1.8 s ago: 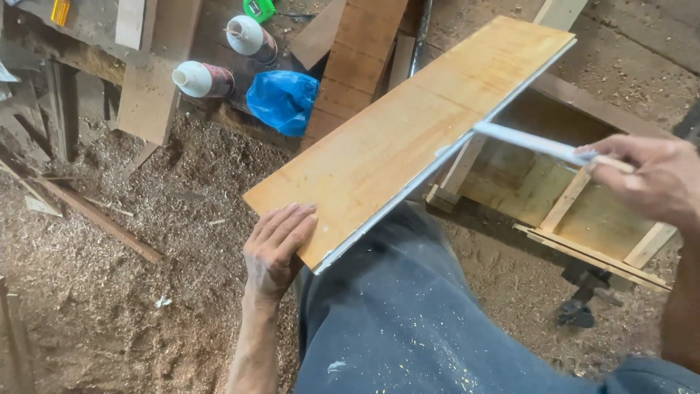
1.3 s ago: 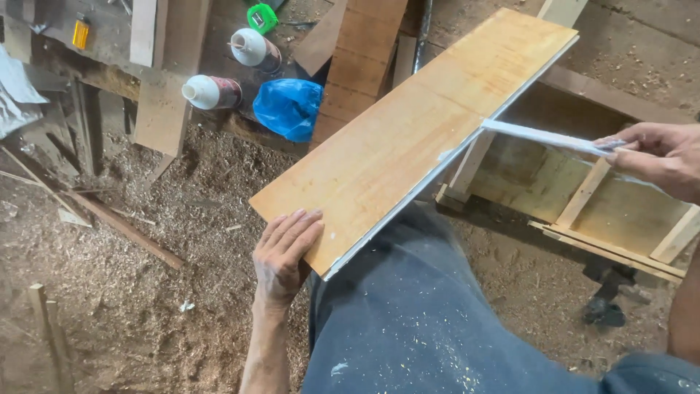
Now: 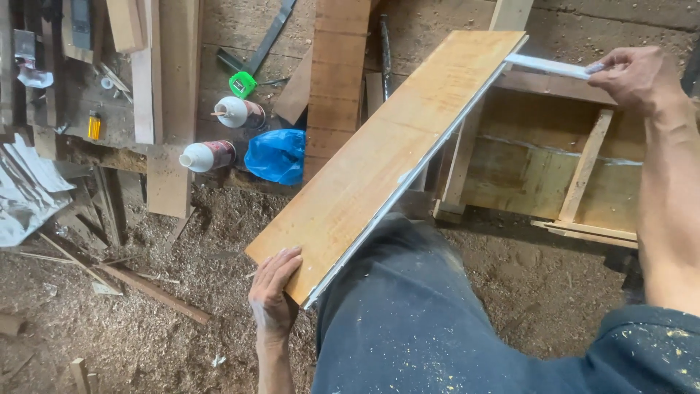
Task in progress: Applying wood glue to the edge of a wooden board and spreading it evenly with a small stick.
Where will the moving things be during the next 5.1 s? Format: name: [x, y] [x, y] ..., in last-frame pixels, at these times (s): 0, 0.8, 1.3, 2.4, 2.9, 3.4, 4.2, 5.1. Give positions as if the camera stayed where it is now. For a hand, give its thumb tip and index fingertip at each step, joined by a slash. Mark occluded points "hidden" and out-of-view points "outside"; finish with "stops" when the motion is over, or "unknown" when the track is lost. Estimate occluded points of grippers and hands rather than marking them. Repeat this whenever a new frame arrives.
wide light yellow wooden board: [388, 156] [391, 159] [387, 158] [384, 152] [383, 151] [386, 150] [382, 158] [382, 137]
flat glue spreading stick: [558, 69] [562, 41] [547, 70] [565, 55] [559, 68] [570, 39] [439, 202] [416, 114]
left hand: [303, 271]/[299, 259] [305, 272]/[297, 258] [301, 269]/[293, 256] [293, 265]/[285, 251] [288, 263]/[281, 249] [289, 261]/[283, 248] [295, 261]/[291, 249] [306, 271]/[299, 256]
right hand: [586, 82]/[593, 78] [589, 59]/[591, 52] [579, 93]/[567, 84] [597, 57]/[597, 58] [596, 71]/[581, 75] [601, 38]/[596, 36] [470, 227]/[471, 207] [448, 142]/[447, 124]

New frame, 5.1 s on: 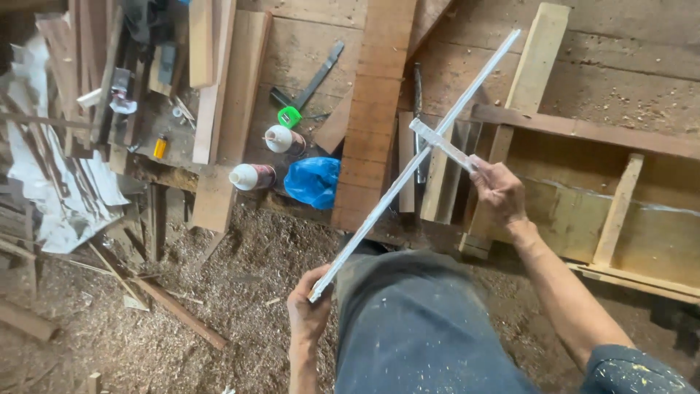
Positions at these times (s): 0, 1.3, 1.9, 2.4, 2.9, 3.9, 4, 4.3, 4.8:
wide light yellow wooden board: [413, 166] [426, 158] [419, 161] [419, 167] [417, 171] [407, 181] [406, 179] [402, 181] [397, 185]
flat glue spreading stick: [446, 148] [500, 55] [550, 77] [565, 47] [569, 42] [478, 150] [497, 129] [518, 96] [516, 107]
right hand: [475, 174]/[475, 158] [513, 88]/[515, 82] [583, 96]/[586, 79] [596, 46]/[591, 44] [604, 32]/[604, 34] [512, 161]/[512, 153] [530, 144]/[530, 137] [549, 101]/[550, 101] [546, 114]/[535, 82]

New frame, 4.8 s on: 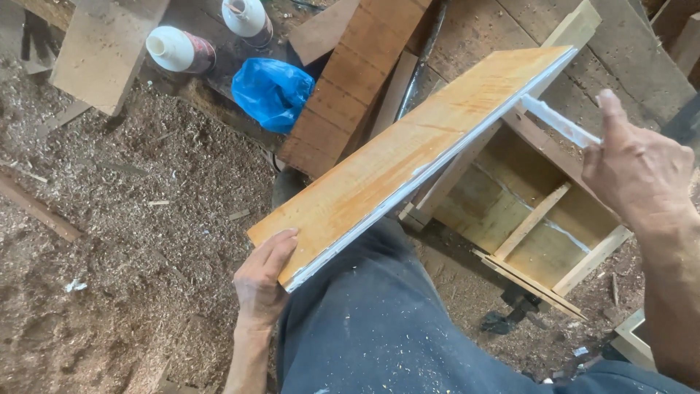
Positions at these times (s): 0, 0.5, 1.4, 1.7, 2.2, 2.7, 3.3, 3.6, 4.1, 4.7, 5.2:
wide light yellow wooden board: [407, 160] [410, 161] [391, 181] [383, 182] [375, 183] [397, 155] [384, 144] [407, 117] [497, 54] [481, 40] [481, 40]
flat glue spreading stick: [563, 125] [561, 131] [458, 228] [481, 213] [389, 274] [583, 143] [440, 138] [477, 122] [572, 36] [315, 89] [130, 30]
white glue bottle with red label: [180, 50] [180, 50] [180, 50] [180, 50] [180, 50] [180, 50] [180, 50] [180, 50] [180, 50] [180, 50] [148, 47]
left hand: [290, 248]/[297, 241] [302, 256]/[294, 242] [288, 249]/[295, 244] [275, 260]/[292, 247] [302, 262]/[288, 241] [281, 257]/[283, 241] [272, 256]/[259, 234] [269, 251]/[255, 224] [411, 183]/[406, 179] [228, 116]/[192, 117] [153, 48]/[83, 12]
right hand: [591, 148]/[598, 108] [605, 151]/[599, 138] [507, 267]/[495, 254] [538, 242]/[531, 230] [449, 276]/[433, 286] [595, 160]/[567, 153] [423, 147]/[420, 153] [456, 132]/[446, 142] [554, 54]/[551, 62] [355, 115]/[350, 109] [187, 53]/[173, 28]

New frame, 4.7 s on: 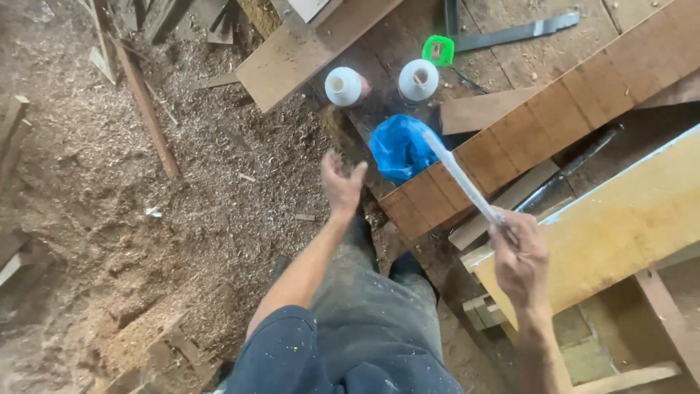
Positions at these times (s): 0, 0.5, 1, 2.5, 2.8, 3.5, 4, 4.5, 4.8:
flat glue spreading stick: [468, 186] [376, 122] [285, 131] [420, 303] [470, 275] [360, 229] [367, 255] [405, 229] [413, 206]
white glue bottle with red label: [347, 86] [335, 92] [319, 54] [320, 213] [289, 144] [259, 96] [325, 119] [344, 103] [354, 102]
left hand: [369, 166]/[337, 153] [347, 99]/[316, 61] [298, 59]/outside [288, 218]/[277, 123] [100, 148]/[200, 15] [199, 10]/[242, 35] [279, 39]/[322, 49] [319, 63]/[329, 75] [333, 78]/[349, 84]
right hand: [498, 227]/[496, 220] [421, 167]/[422, 147] [349, 256]/[330, 241] [416, 344]/[421, 303] [458, 298]/[447, 294] [363, 232]/[356, 261] [380, 279]/[358, 267] [419, 319]/[406, 310] [402, 288]/[394, 278]

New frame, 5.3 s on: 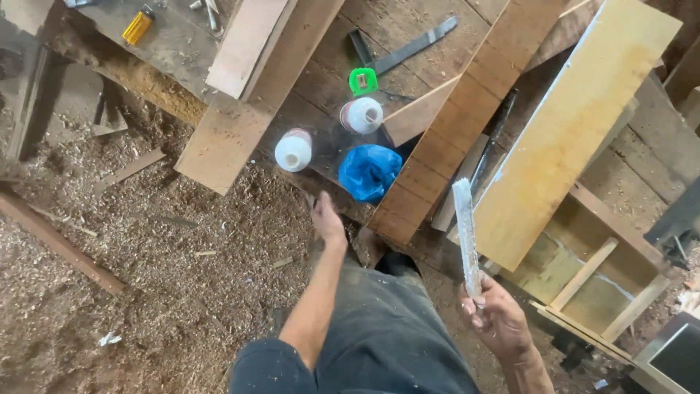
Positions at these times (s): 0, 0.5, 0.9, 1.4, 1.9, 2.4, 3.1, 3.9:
flat glue spreading stick: [467, 243] [546, 248] [537, 216] [574, 212] [531, 222] [513, 204] [539, 170] [567, 106]
narrow reddish brown wooden board: [465, 118] [465, 130] [465, 173] [488, 208] [535, 210] [557, 210] [562, 211] [579, 212]
left hand: [322, 195]/[333, 206] [389, 218]/[379, 228] [378, 282]/[381, 281] [410, 308]/[386, 290] [446, 324]/[451, 309] [449, 328]/[460, 314] [436, 333]/[459, 317] [436, 331]/[455, 315]
right hand: [475, 300]/[466, 281] [550, 293]/[524, 282] [545, 264]/[551, 245] [572, 262]/[580, 246] [543, 266]/[553, 250] [520, 250]/[531, 236] [547, 211]/[553, 199] [557, 151]/[563, 135]

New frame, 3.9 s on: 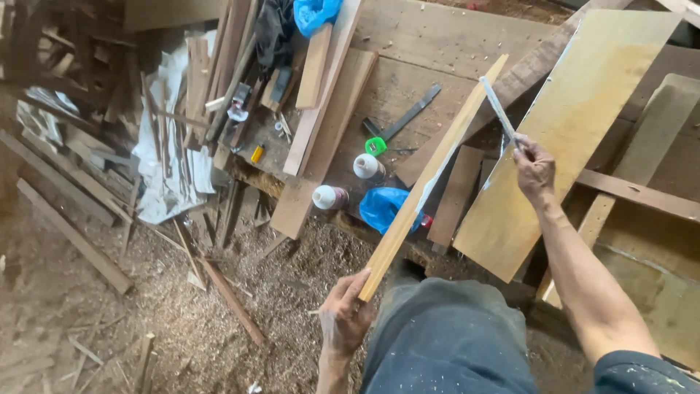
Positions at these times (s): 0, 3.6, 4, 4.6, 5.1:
flat glue spreading stick: [501, 114] [446, 138] [351, 251] [416, 261] [409, 276]
narrow reddish brown wooden board: [433, 175] [417, 82] [375, 114] [363, 169] [369, 183]
left hand: [369, 292]/[364, 267] [342, 265]/[335, 241] [354, 267]/[343, 257] [351, 269]/[346, 248] [357, 271]/[353, 254]
right hand: [514, 151]/[513, 136] [479, 162]/[468, 155] [405, 270]/[387, 255] [459, 295]/[447, 280] [447, 297]/[434, 293]

